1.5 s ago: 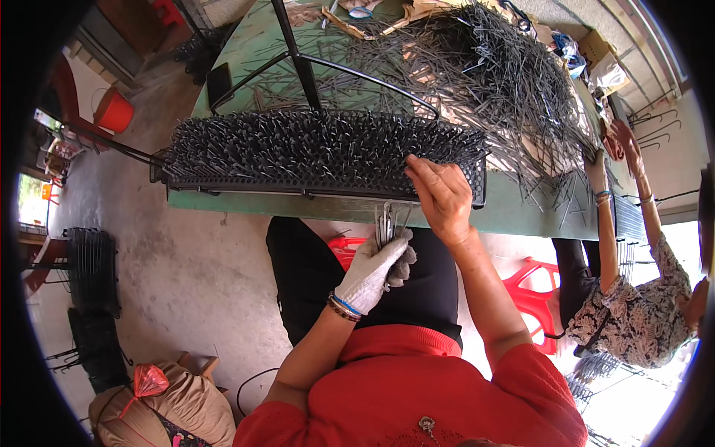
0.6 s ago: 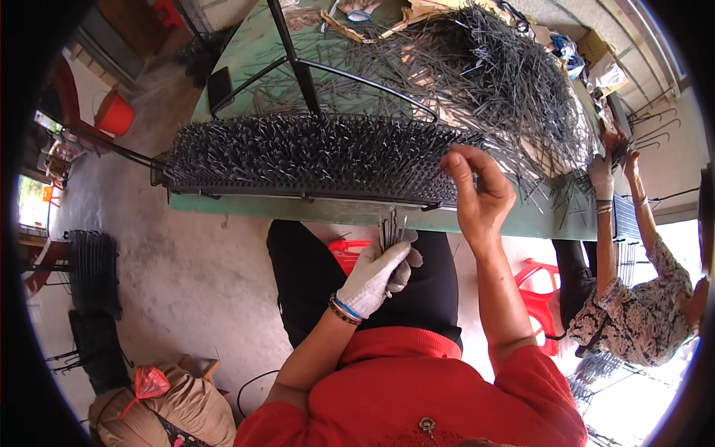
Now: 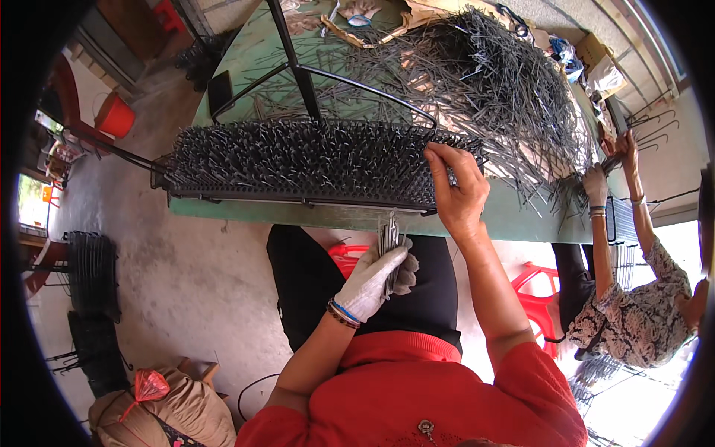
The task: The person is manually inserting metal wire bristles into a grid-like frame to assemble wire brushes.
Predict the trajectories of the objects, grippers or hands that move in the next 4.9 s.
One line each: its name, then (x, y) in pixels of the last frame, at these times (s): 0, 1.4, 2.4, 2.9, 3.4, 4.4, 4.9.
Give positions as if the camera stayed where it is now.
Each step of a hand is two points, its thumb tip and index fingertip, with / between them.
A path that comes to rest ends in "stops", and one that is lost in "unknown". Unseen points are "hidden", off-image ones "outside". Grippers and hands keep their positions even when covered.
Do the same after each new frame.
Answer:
left hand: (400, 249)/(407, 248) (395, 245)/(406, 242) (401, 251)/(410, 251) (405, 252)/(413, 247) (406, 256)/(414, 252) (409, 259)/(415, 255) (409, 262)/(416, 257)
right hand: (432, 155)/(435, 146) (427, 179)/(425, 173) (405, 185)/(407, 175) (427, 191)/(422, 191) (431, 165)/(430, 159) (415, 179)/(415, 172) (408, 189)/(409, 181)

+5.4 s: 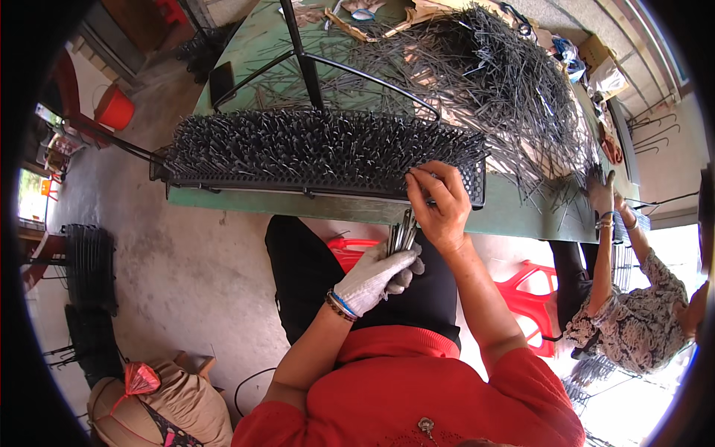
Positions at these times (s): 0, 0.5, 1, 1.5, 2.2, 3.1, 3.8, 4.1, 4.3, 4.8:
bundle of metal wire bristles: (401, 236) (399, 235) (407, 237) (418, 221) (414, 221) (423, 221) (420, 217) (424, 221) (417, 220) (417, 225)
left hand: (411, 254)/(418, 251) (408, 251)/(416, 250) (418, 251)/(427, 250) (426, 235)/(432, 237) (426, 235)/(430, 239) (434, 237)/(434, 240) (431, 234)/(434, 234) (435, 237)/(440, 234) (428, 231)/(434, 232) (431, 239)/(436, 238)
right hand: (413, 179)/(416, 171) (410, 183)/(415, 172) (420, 219)/(416, 221) (448, 195)/(439, 197) (470, 161)/(463, 158) (447, 145)/(448, 131) (448, 175)/(450, 168) (446, 183)/(445, 185) (462, 160)/(458, 165) (468, 138)/(470, 135)

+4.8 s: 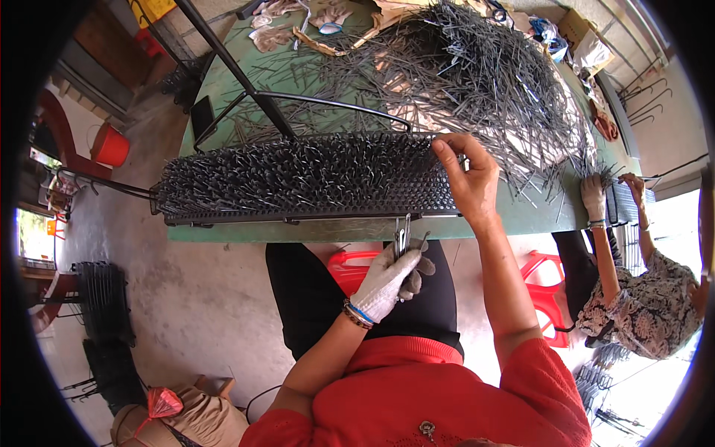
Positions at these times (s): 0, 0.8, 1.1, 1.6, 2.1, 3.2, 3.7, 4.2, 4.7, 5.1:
right hand: (438, 146)/(440, 142) (434, 152)/(437, 145) (431, 152)/(435, 147) (432, 152)/(434, 146) (429, 155)/(429, 149) (421, 166)/(423, 157) (419, 170)/(419, 159) stops

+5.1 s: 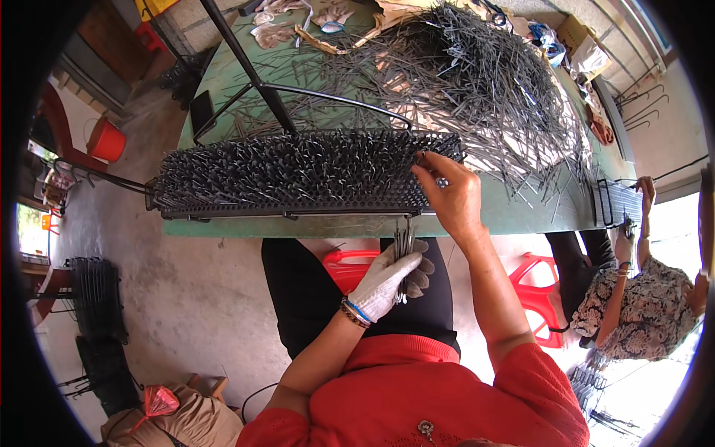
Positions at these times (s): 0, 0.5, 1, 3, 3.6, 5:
right hand: (419, 171)/(423, 155) (413, 154)/(431, 127) (405, 158)/(417, 138) (438, 189)/(432, 192) (445, 146)/(443, 144) (443, 149)/(444, 144)

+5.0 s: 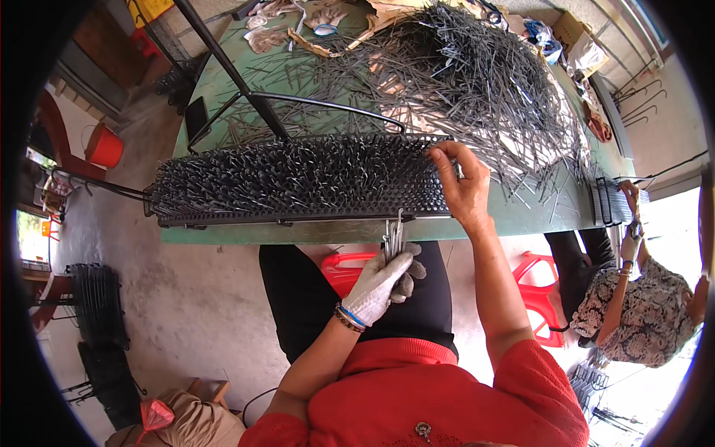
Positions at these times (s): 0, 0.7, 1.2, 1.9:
right hand: (437, 153)/(438, 147) (423, 163)/(422, 152) (419, 164)/(418, 154) (425, 163)/(424, 153)

